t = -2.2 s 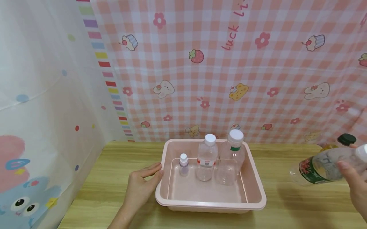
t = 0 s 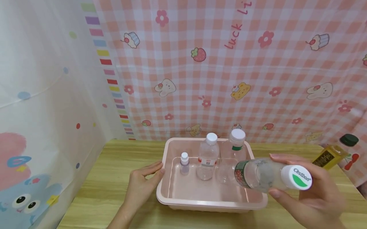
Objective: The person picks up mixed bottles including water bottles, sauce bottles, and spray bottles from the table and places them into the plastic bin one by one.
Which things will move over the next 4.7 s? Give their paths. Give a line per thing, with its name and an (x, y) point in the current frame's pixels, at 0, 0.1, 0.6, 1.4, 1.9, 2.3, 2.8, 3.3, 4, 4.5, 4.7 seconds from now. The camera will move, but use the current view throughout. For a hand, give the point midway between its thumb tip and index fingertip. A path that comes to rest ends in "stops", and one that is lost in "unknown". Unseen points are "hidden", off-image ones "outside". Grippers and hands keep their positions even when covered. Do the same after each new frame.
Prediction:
clear Cestbon water bottle with green label: (261, 175) (252, 175) (223, 176) (190, 179) stops
right hand: (273, 173) (265, 173) (228, 171) (187, 168) (183, 169) (183, 168) (183, 166) (185, 165) (201, 165) (227, 167) (245, 163)

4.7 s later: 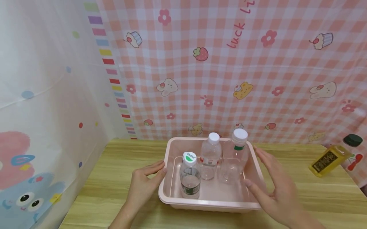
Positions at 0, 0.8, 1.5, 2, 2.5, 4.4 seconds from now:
yellow oil bottle with dark green cap: (333, 157) (333, 157) (332, 157) (332, 158) (332, 158) (311, 155)
right hand: (247, 163) (312, 138) (344, 128) (338, 133) (334, 142) (332, 127)

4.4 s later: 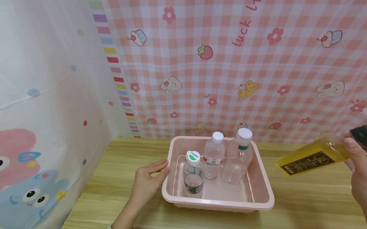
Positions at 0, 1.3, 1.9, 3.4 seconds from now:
yellow oil bottle with dark green cap: (318, 156) (250, 170) (232, 174) hidden
right hand: (340, 128) (255, 151) (230, 159) unknown

